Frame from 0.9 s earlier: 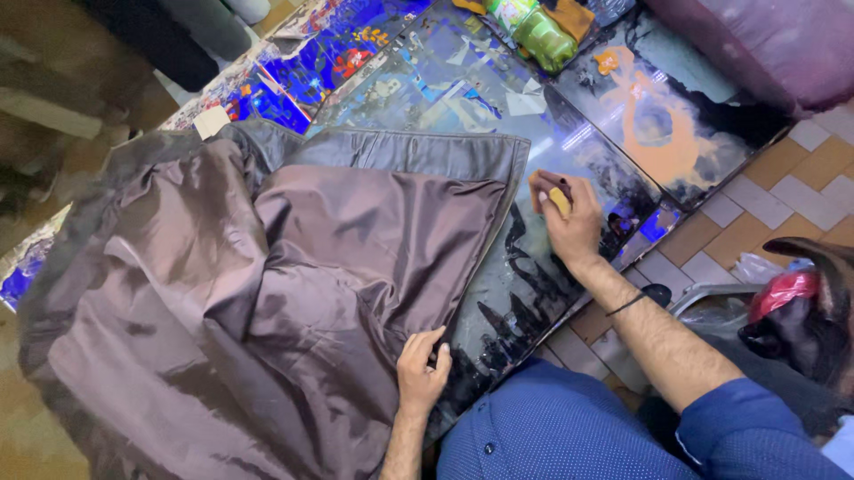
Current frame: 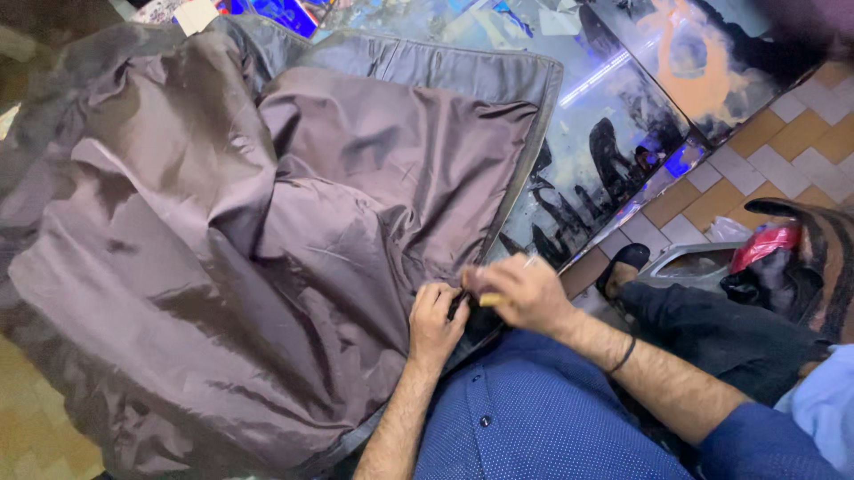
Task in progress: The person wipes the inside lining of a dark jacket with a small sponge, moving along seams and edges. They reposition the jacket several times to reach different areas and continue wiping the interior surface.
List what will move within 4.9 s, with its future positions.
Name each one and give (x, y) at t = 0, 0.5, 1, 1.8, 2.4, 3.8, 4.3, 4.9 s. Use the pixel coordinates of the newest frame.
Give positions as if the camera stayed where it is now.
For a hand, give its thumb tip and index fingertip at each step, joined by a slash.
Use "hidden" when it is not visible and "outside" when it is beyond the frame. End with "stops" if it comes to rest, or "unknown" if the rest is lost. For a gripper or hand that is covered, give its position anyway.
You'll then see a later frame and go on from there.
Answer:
dark leather jacket with mauve lining: (267, 233) (267, 236) (257, 212) (265, 150) (259, 183) (302, 216) (283, 265) (258, 226)
small stained yellow sponge: (483, 285) (505, 250) (564, 158) (599, 143) (591, 124) hidden (466, 65) (538, 123)
left hand: (463, 302)/(458, 294) (463, 303)/(458, 294) (458, 307)/(453, 288) (471, 134)/(455, 91) (368, 265)/(363, 261) (391, 397)/(426, 398) (503, 231)/(512, 197) (481, 152)/(481, 121)
right hand: (490, 290)/(485, 270) (505, 263)/(504, 239) (556, 166)/(565, 150) (599, 138)/(603, 128) (590, 120)/(590, 106) unknown

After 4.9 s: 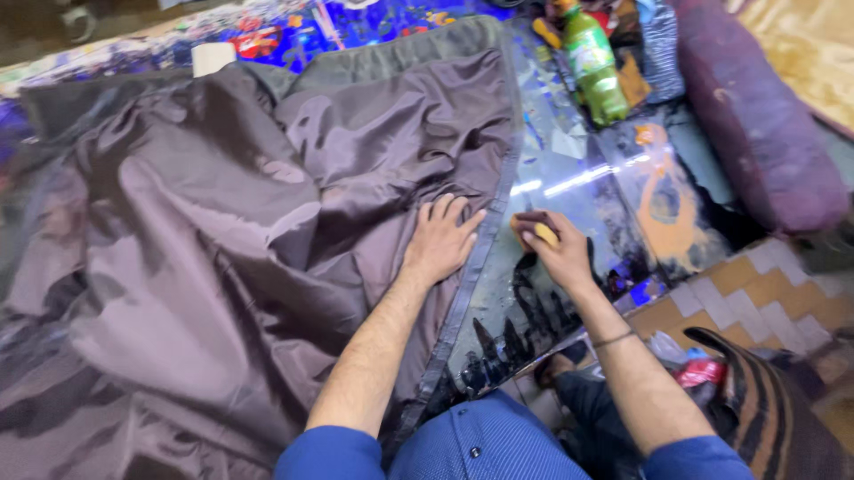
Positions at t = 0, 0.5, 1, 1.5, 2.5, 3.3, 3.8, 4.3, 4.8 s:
dark leather jacket with mauve lining: (240, 253) (246, 255) (249, 252) (245, 251) (247, 275) (229, 266) (242, 232) (277, 190) (290, 185)
small stained yellow sponge: (535, 228) (522, 206) (483, 319) (478, 338) (497, 235) (503, 243) (577, 253) (562, 264) (562, 259)
left hand: (477, 238)/(484, 210) (481, 232)/(486, 204) (477, 233)/(488, 205) (481, 231)/(490, 206) (461, 264)/(474, 236) (461, 265)/(470, 240) (474, 227)/(480, 194) (481, 135)/(479, 100) (484, 204)/(493, 183)
right hand: (529, 232)/(532, 214) (521, 212)/(519, 191) (491, 314)/(479, 291) (484, 342)/(472, 319) (500, 261)/(474, 252) (503, 259)/(484, 246) (571, 243)/(579, 228) (561, 262)/(567, 249) (561, 257)/(566, 244)

